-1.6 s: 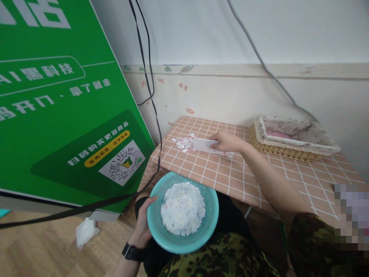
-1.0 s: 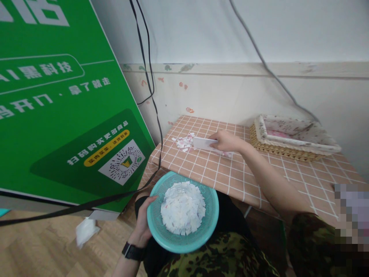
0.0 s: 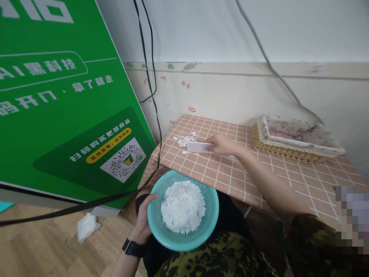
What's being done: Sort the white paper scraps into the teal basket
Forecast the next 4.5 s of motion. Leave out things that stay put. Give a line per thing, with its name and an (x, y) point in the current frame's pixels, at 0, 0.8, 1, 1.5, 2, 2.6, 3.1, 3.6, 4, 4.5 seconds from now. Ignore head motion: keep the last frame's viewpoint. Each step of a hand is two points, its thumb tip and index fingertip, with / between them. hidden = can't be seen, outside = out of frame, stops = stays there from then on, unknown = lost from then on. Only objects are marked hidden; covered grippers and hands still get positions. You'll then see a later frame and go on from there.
white scraper card: (199, 147) (193, 150) (193, 152) (196, 152) (196, 152) (203, 155) (201, 150) (206, 146) (205, 150) (204, 157)
small bunch of white paper scraps: (184, 152) (184, 155) (185, 158) (185, 159) (185, 159) (193, 161) (194, 157) (194, 157) (194, 160) (193, 166)
right hand: (209, 149)/(206, 150) (203, 151)/(199, 152) (204, 152)/(200, 154) (207, 152)/(204, 154) (207, 152)/(205, 154) (216, 152)/(216, 153) (212, 149)/(212, 152) (219, 146)/(219, 148) (216, 149)/(216, 152) (215, 157)/(213, 159)

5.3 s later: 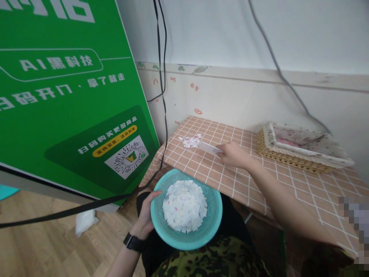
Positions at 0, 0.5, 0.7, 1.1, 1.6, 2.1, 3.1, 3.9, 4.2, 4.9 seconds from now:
teal plastic basket: (186, 209) (183, 214) (182, 217) (184, 222) (187, 228) (186, 227) (205, 218) stops
white scraper card: (209, 148) (194, 146) (193, 147) (192, 148) (171, 162) (218, 150) (208, 140) (203, 144) (207, 141) (206, 143)
left hand: (164, 193)/(168, 191) (162, 197)/(165, 195) (160, 198)/(163, 200) (161, 202)/(164, 204) (166, 206)/(169, 208) (165, 208)/(166, 211) (180, 202)/(185, 206) stops
right hand: (220, 154)/(219, 156) (206, 149)/(205, 151) (205, 148)/(203, 151) (202, 151)/(201, 153) (180, 173)/(175, 164) (225, 157)/(219, 153) (217, 141)/(215, 142) (213, 143)/(210, 145) (218, 142)/(216, 143) (217, 143)/(214, 144)

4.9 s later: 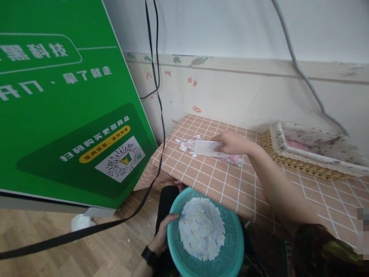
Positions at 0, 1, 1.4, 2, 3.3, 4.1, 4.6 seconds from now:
teal plastic basket: (205, 233) (205, 234) (205, 233) (206, 234) (205, 233) (216, 238) (230, 247)
white scraper card: (206, 148) (204, 149) (204, 148) (203, 151) (209, 154) (190, 163) (212, 176)
small bunch of white paper scraps: (193, 154) (194, 155) (194, 155) (194, 159) (196, 164) (190, 170) (190, 170)
left hand: (178, 214)/(184, 217) (178, 214)/(184, 218) (178, 215)/(184, 219) (178, 215)/(184, 218) (178, 215)/(184, 218) (188, 217)/(195, 216) (199, 219)/(206, 218)
right hand: (219, 149)/(215, 149) (217, 149)/(215, 150) (218, 148)/(216, 149) (215, 151)/(214, 153) (222, 153)/(219, 155) (202, 176)/(201, 177) (218, 181)/(217, 184)

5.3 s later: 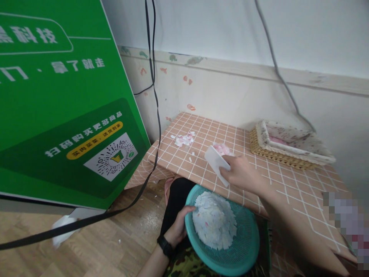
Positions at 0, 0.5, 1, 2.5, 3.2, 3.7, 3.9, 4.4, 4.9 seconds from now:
teal plastic basket: (221, 230) (220, 229) (220, 229) (184, 213) (181, 211) stops
white scraper card: (217, 164) (219, 161) (215, 162) (208, 165) (202, 157) (194, 159) (197, 158) stops
small bunch of white paper scraps: (192, 156) (192, 156) (192, 156) (192, 156) (192, 156) (188, 162) (187, 161) (186, 161) (183, 161)
left hand: (194, 207)/(200, 208) (193, 207)/(199, 208) (193, 207)/(199, 208) (161, 196)/(162, 197) (158, 193)/(160, 194) (157, 190)/(160, 191) stops
right hand: (224, 167)/(225, 169) (225, 164)/(225, 166) (221, 165)/(218, 167) (214, 169)/(213, 172) (209, 163)/(208, 164) (206, 163)/(201, 163) (208, 163)/(203, 162) (206, 159)/(205, 160) (209, 159)/(199, 158)

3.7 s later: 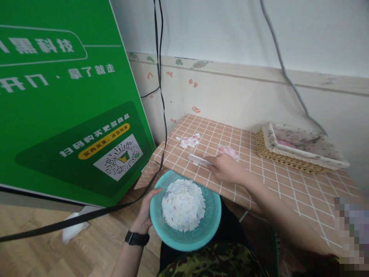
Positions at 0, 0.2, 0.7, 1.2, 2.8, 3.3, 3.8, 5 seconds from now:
white scraper card: (199, 161) (203, 160) (202, 158) (202, 159) (208, 157) (207, 160) hidden (205, 159)
right hand: (212, 165)/(206, 165) (214, 165)/(209, 164) (212, 161)/(211, 162) (214, 162)/(205, 160) (221, 159)/(219, 161) (221, 161)/(217, 163) unknown

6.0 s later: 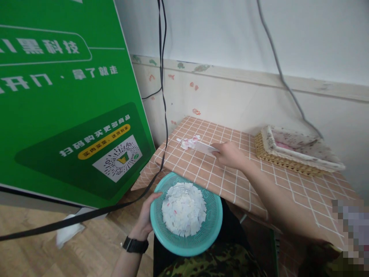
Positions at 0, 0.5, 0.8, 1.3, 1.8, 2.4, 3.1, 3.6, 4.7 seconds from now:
teal plastic basket: (186, 214) (190, 219) (194, 224) (199, 226) stops
white scraper card: (206, 149) (200, 151) (204, 151) (209, 159) (213, 138) (210, 141) (208, 143) (205, 143) (222, 140)
left hand: (164, 194)/(166, 196) (167, 198)/(170, 200) (172, 202)/(175, 204) (175, 203)/(179, 206) stops
right hand: (215, 152)/(213, 153) (212, 151)/(206, 152) (215, 153)/(209, 153) (215, 161)/(212, 148) (222, 140)/(219, 139) (219, 141)/(215, 141) (218, 141)/(212, 141) (214, 140)/(209, 141) (230, 141)/(228, 141)

